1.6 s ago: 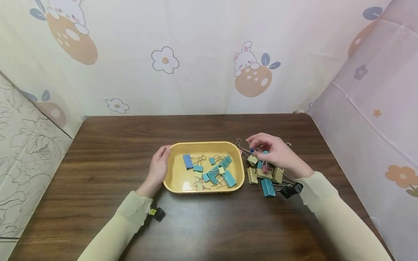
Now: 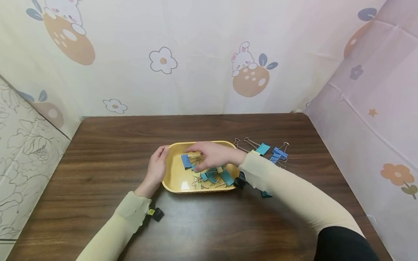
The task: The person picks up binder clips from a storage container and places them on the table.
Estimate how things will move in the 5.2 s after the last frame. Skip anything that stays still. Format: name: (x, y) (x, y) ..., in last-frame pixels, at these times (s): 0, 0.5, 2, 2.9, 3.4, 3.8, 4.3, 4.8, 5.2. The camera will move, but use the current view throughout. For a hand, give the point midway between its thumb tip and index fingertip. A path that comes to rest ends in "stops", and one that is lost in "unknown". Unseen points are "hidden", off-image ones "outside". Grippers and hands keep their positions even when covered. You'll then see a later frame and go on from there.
large blue binder clip: (186, 162) (186, 162) (218, 146) (260, 160) (262, 159) stops
right hand: (195, 161) (189, 162) (223, 146) (266, 160) (269, 160) (256, 150) (238, 145) (235, 142) (234, 142)

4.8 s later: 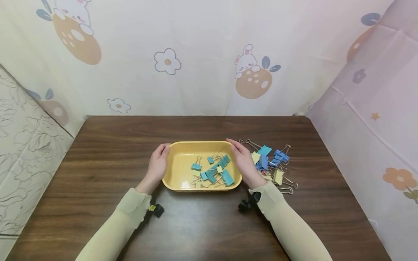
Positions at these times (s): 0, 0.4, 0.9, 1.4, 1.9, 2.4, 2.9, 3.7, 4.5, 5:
medium teal binder clip: (197, 167) (197, 167) (197, 167) (197, 167) (197, 167) (198, 167) (196, 167) (196, 163) (161, 151) (147, 155)
left hand: (176, 146) (176, 146) (181, 145) (190, 154) (199, 160) (204, 168) (203, 170) (203, 166) (167, 152) (153, 156)

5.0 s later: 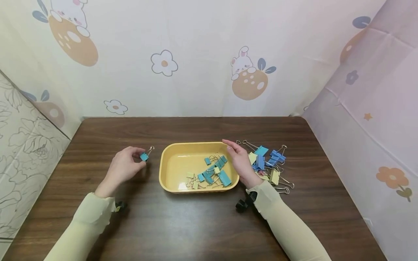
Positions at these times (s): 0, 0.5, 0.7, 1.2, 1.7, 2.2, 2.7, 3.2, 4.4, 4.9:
small yellow binder clip: (190, 175) (190, 175) (190, 175) (190, 175) (190, 175) (190, 175) (190, 176) (190, 176) (170, 159) (147, 163)
left hand: (150, 157) (150, 162) (150, 162) (151, 161) (165, 158) (188, 167) (200, 174) (197, 177) (178, 158) (152, 162)

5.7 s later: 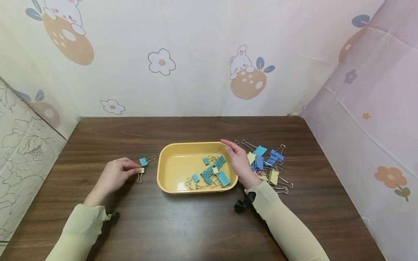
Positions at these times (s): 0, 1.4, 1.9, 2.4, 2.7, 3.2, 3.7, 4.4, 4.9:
small yellow binder clip: (193, 186) (193, 186) (193, 186) (193, 186) (194, 183) (193, 185) (195, 183) (194, 180) (184, 173)
left hand: (144, 170) (180, 175) (197, 185) (199, 184) (200, 184) (200, 187) (203, 187) (202, 183) (192, 176)

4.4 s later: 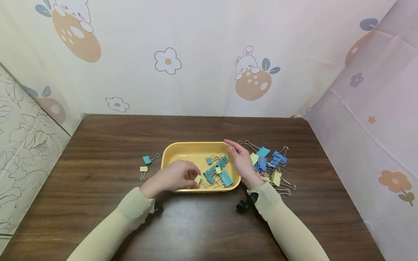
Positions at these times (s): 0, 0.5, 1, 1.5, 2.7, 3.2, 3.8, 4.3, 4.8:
small yellow binder clip: (198, 179) (188, 172) (160, 167) (139, 168) (137, 177) stops
left hand: (205, 182) (195, 175) (167, 170) (145, 170) (143, 170) (171, 171) (195, 184) (203, 185) (203, 181)

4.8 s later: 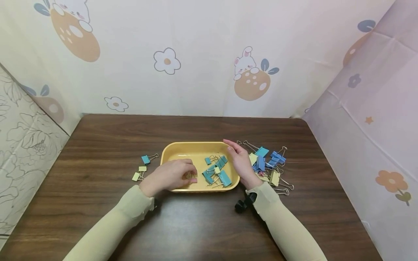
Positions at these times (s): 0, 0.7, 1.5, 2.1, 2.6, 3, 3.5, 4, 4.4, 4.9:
small teal binder clip: hidden hidden hidden hidden (189, 165) (188, 165) (187, 166) (188, 163) (169, 156) (146, 159)
small pink binder clip: (193, 181) (193, 180) (191, 180) (195, 171) (197, 163) stops
left hand: (202, 181) (199, 182) (194, 183) (194, 179) (198, 166) (194, 167) (193, 168) (195, 166) (177, 160) (152, 162)

